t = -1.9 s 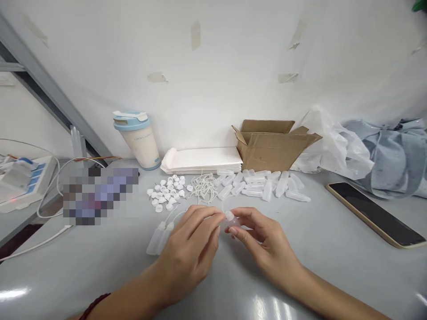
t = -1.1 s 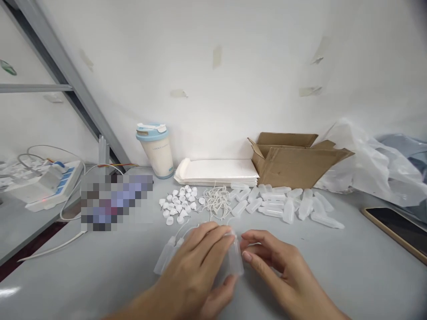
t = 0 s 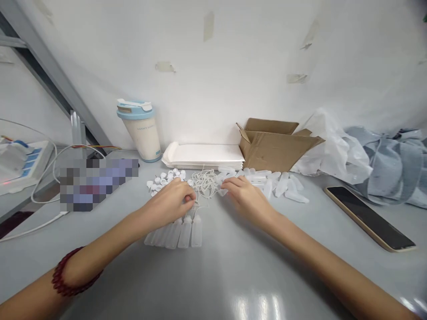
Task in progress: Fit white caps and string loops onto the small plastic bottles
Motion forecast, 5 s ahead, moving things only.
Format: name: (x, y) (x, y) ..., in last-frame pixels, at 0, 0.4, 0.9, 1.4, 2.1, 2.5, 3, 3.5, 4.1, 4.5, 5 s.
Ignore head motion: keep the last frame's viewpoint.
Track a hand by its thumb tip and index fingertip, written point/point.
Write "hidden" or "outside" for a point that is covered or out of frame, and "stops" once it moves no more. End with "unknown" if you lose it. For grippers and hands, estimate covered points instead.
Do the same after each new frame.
small translucent plastic bottle: (223, 190) (225, 200) (230, 193) (233, 199) (243, 200) (237, 201) (226, 207) (224, 210) (223, 206) (234, 198) (230, 199)
left hand: (194, 198)/(194, 204) (193, 201)/(193, 201) (189, 191)/(189, 193) (188, 186)/(189, 189) (198, 188)/(202, 188) (203, 189)/(207, 189) (215, 206)/(222, 203) (212, 209)/(217, 208) (210, 205)/(224, 202) (205, 208)/(212, 203) (203, 188)/(204, 194)
right hand: (232, 191)/(222, 190) (227, 220)/(217, 214) (229, 215)/(221, 213) (233, 207)/(227, 211) (243, 204)/(240, 197) (235, 206)/(238, 196) (224, 212)/(224, 198) (224, 217)/(221, 193) (226, 213)/(218, 196) (234, 205)/(228, 190) (231, 206)/(227, 196)

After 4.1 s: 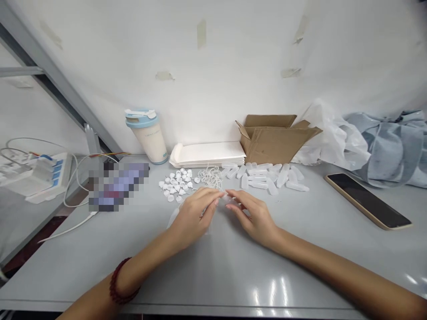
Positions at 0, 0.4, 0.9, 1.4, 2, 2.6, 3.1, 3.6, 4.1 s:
small translucent plastic bottle: (229, 199) (238, 192) (236, 193) (231, 206) (233, 207) (231, 210) (223, 223) (216, 225) (219, 226)
white string loop: hidden hidden (211, 184) (227, 192) (229, 188) (230, 192) (225, 196) (220, 201) (215, 205)
left hand: (217, 199)/(229, 195) (213, 202)/(219, 197) (210, 185)/(211, 190) (225, 204)/(230, 194) (233, 213)/(232, 197) (233, 218)/(235, 199) (227, 236)/(225, 218) (217, 233)/(218, 221) (197, 187)/(197, 191)
right hand: (232, 205)/(224, 190) (238, 197)/(231, 185) (236, 199)/(232, 190) (234, 199)/(229, 194) (234, 201)/(228, 196) (232, 207)/(224, 201) (229, 218)/(227, 216) (222, 234)/(223, 225) (224, 227)/(223, 221)

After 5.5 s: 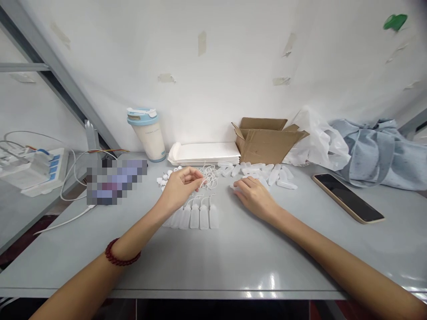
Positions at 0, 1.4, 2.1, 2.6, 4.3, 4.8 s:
small translucent plastic bottle: (236, 188) (231, 199) (229, 198) (225, 212) stops
white string loop: (204, 181) (213, 196) (232, 188) (225, 198) (221, 197) (221, 197)
left hand: (207, 180)/(202, 180) (226, 195)/(220, 201) (230, 208)/(233, 187) (224, 221)/(227, 209) (229, 211)/(225, 187) (224, 204)/(221, 184)
right hand: (236, 190)/(233, 189) (226, 204)/(226, 194) (230, 195)/(227, 188) (225, 208)/(226, 214) unknown

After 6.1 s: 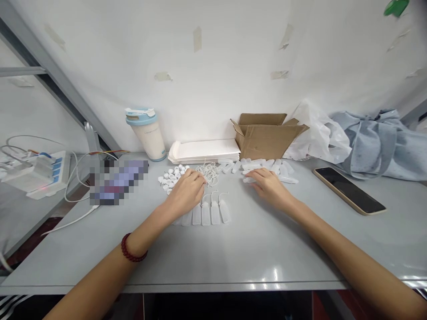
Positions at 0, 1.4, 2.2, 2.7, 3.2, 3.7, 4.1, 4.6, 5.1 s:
small translucent plastic bottle: (250, 180) (234, 197) (236, 195) (236, 197) (234, 204) (232, 211) stops
white string loop: (205, 180) (224, 188) (232, 181) (232, 179) (233, 190) (231, 193) (229, 195) stops
left hand: (203, 185)/(208, 187) (223, 191)/(227, 192) (226, 202)/(238, 198) (234, 206)/(239, 194) (235, 210)/(236, 195) (231, 220)/(233, 206) (222, 197)/(223, 189) (203, 182)/(209, 183) (204, 186)/(213, 188)
right hand: (253, 183)/(244, 178) (235, 202)/(232, 191) (236, 198)/(231, 188) (236, 196)/(233, 189) (233, 198)/(230, 196) (234, 204)/(231, 202) (232, 205)/(232, 203) (245, 184)/(243, 184) (255, 173)/(249, 165)

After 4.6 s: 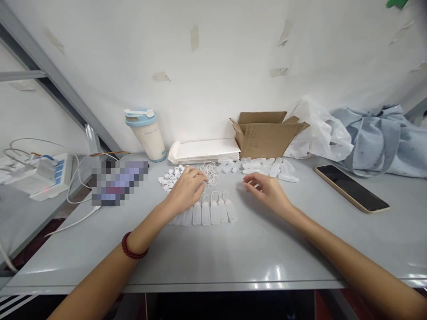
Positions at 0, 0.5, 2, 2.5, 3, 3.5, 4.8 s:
small translucent plastic bottle: hidden (251, 170) (240, 179) (236, 184) (234, 187) (234, 193) (239, 196)
white string loop: hidden hidden (203, 176) (217, 181) (223, 192) (222, 193) (232, 183)
left hand: (203, 182)/(209, 183) (204, 186)/(213, 188) (203, 174)/(204, 176) (215, 180)/(213, 182) (223, 189)/(222, 194) (227, 192)/(225, 200) (239, 210)/(241, 188)
right hand: (245, 183)/(243, 183) (256, 172)/(249, 164) (244, 182)/(241, 177) (239, 189)/(239, 184) (237, 193)/(236, 187) (235, 199)/(233, 193) (240, 187)/(227, 187)

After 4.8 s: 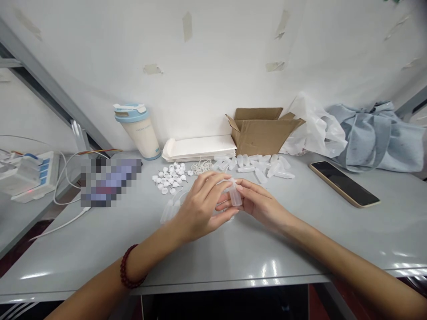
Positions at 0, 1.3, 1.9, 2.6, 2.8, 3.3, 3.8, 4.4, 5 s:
small translucent plastic bottle: (235, 194) (234, 209) stops
small translucent plastic bottle: hidden hidden hidden (263, 172) (262, 172) (259, 177) (226, 191) (229, 193) (233, 191)
white string loop: (228, 180) hidden hidden (231, 191) (231, 191) (231, 191) hidden hidden hidden
white string loop: hidden hidden hidden hidden hidden (206, 176) (214, 183) (221, 179) (227, 185)
left hand: (235, 208)/(237, 186) (239, 219)/(238, 202) (237, 215)/(231, 198) (197, 180)/(208, 179) (197, 184)/(207, 183) (201, 179)/(204, 182) (211, 182)/(213, 184) (217, 186)/(221, 189) (221, 190)/(230, 186)
right hand: (236, 185)/(223, 185) (236, 202)/(241, 212) (234, 194)/(241, 210) (260, 173)/(258, 172) (260, 175)/(260, 172) (259, 178)/(262, 180) (230, 196)/(226, 186) (230, 197)/(225, 189) (234, 197)/(228, 185)

